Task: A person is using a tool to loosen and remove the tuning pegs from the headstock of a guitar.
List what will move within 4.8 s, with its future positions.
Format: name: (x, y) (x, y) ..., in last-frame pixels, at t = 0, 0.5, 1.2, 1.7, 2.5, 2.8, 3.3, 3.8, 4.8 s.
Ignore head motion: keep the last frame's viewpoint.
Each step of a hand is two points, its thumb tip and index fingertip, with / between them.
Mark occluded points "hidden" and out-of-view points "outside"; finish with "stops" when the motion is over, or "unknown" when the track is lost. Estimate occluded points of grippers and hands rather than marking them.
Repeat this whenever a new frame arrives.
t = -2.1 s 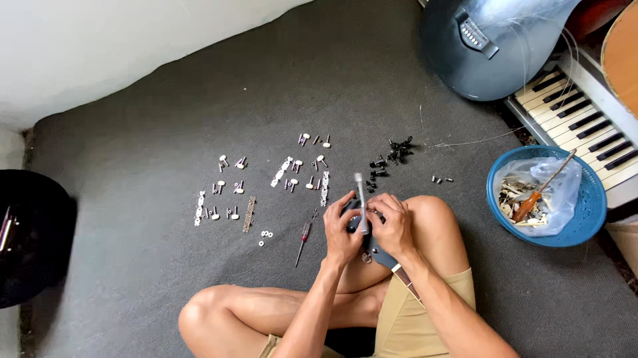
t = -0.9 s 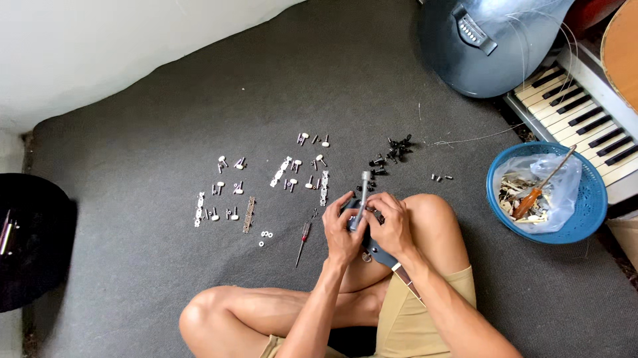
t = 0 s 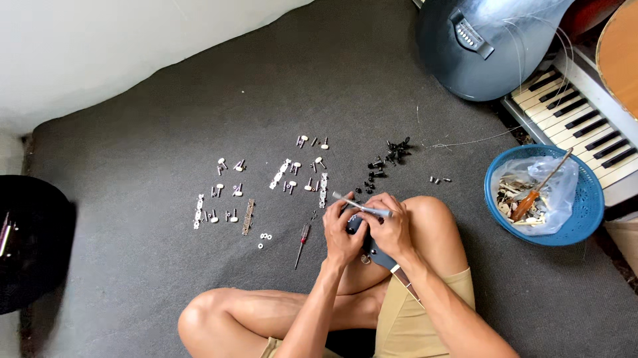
Y-shaped metal socket wrench: (361, 207) (360, 207) (362, 207) (360, 206) (361, 206) (360, 206) (360, 207) (360, 206) (303, 204)
guitar with black headstock: (376, 251) (376, 251) (377, 251) (376, 251) (376, 250) (376, 250) (375, 250) (375, 251) (362, 239)
left hand: (366, 221)/(361, 214) (365, 217)/(357, 216) (367, 220)/(362, 216) (364, 218)/(358, 215) (365, 215)/(359, 216) (366, 218)/(359, 213) (365, 217)/(362, 216) (366, 219)/(361, 214) (310, 217)/(312, 213)

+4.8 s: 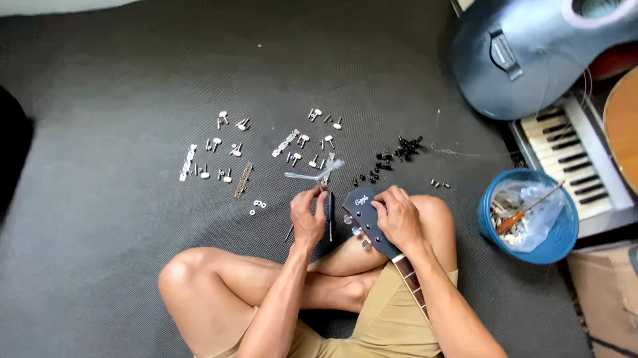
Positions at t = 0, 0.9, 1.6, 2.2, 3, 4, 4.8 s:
Y-shaped metal socket wrench: (320, 177) (322, 187) (362, 194) (393, 199) (375, 206) (369, 210) (390, 209)
left hand: (325, 192)/(327, 189) (331, 195)/(333, 196) (364, 207)/(366, 204) (351, 196)/(353, 189) (364, 216)/(358, 207) (368, 220)/(355, 207) (366, 217)/(354, 204)
right hand: (373, 202)/(377, 200) (444, 178)/(447, 175) (397, 208)/(401, 174) (393, 210)/(400, 211) (381, 215)/(388, 218) (381, 218)/(382, 215) (385, 223)/(384, 218)

